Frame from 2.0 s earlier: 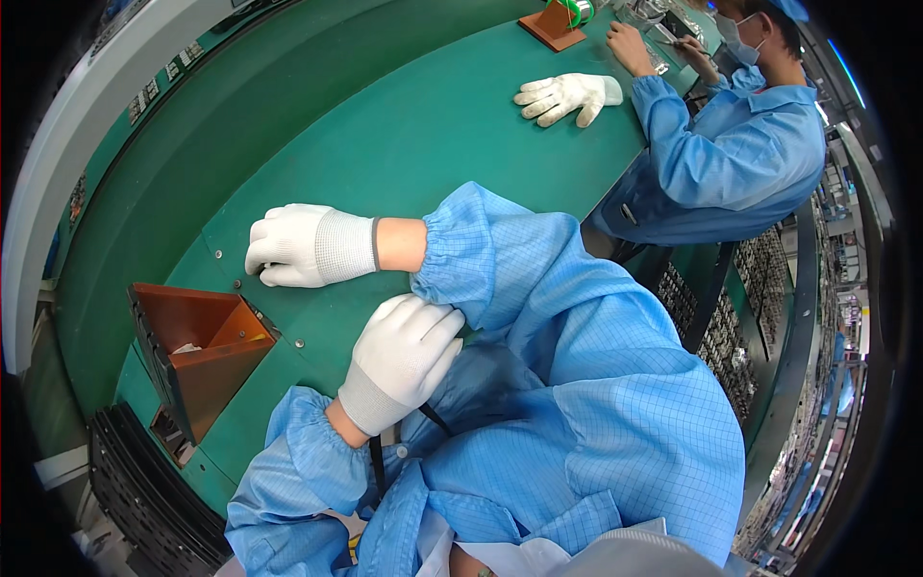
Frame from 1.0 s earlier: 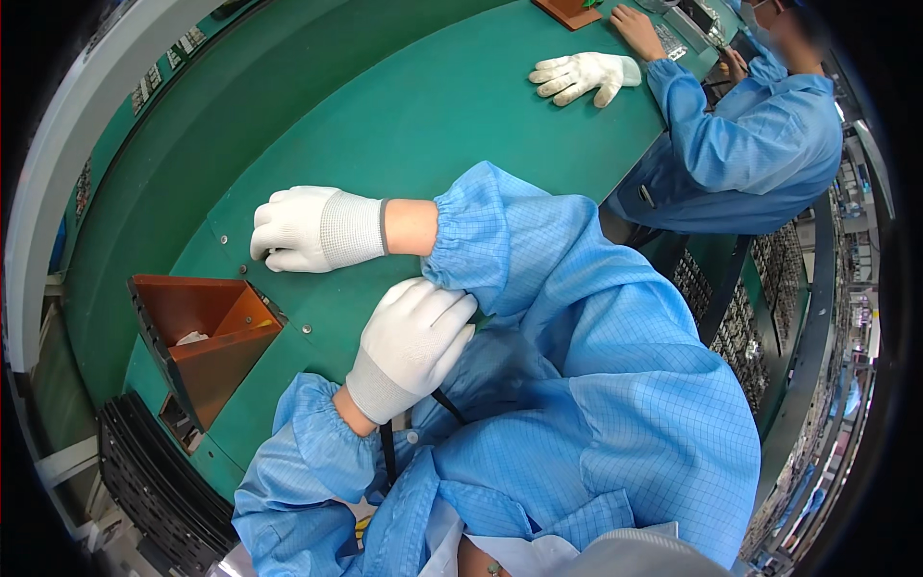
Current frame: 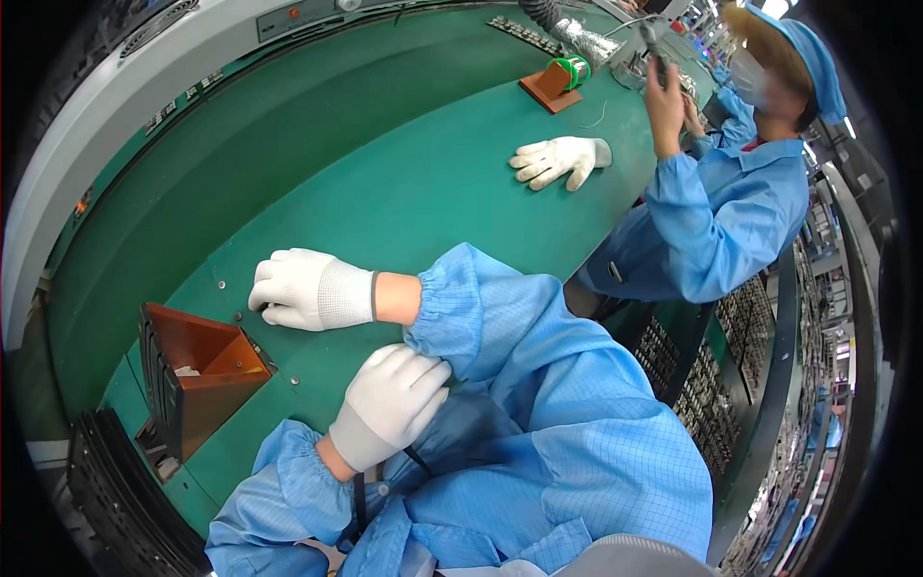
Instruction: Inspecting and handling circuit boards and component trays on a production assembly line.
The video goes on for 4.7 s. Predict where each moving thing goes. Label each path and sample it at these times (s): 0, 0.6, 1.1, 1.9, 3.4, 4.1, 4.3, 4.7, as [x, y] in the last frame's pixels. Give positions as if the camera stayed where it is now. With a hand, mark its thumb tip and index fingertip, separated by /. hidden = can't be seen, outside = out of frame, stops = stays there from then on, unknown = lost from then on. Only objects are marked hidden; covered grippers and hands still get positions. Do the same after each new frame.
black circuit board panel: [653, 50] [653, 50] [653, 50] [653, 50] [653, 50] [445, 69] [448, 69] [452, 71]

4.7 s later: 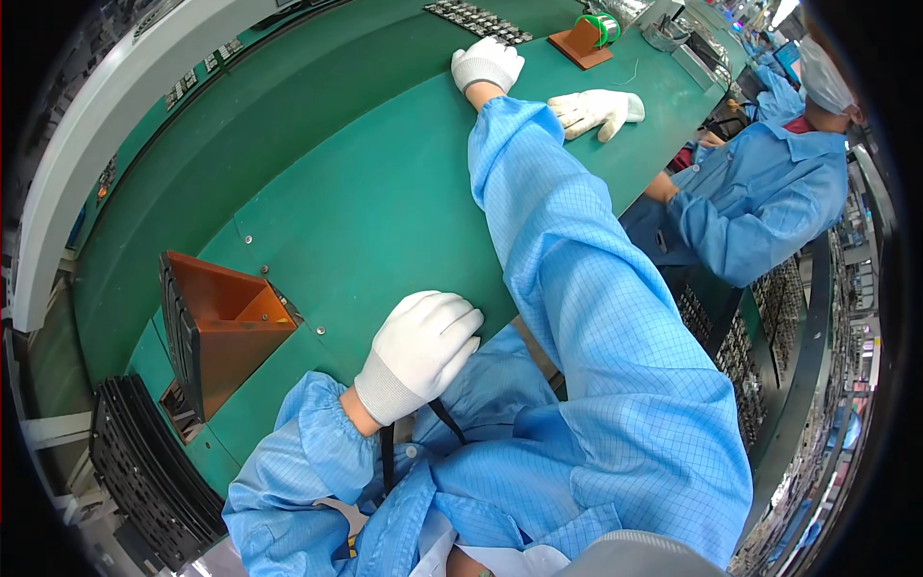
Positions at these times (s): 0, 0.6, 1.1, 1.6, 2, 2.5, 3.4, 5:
black circuit board panel: [477, 22] outside stops
left hand: [473, 343]/[478, 318] [471, 344]/[477, 318] [469, 342]/[473, 319] [468, 346]/[461, 335] stops
right hand: [465, 50]/[487, 48] [440, 53]/[458, 51] [290, 245]/[284, 241] [275, 254]/[272, 271] [272, 271]/[276, 283] [274, 287]/[280, 292] stops

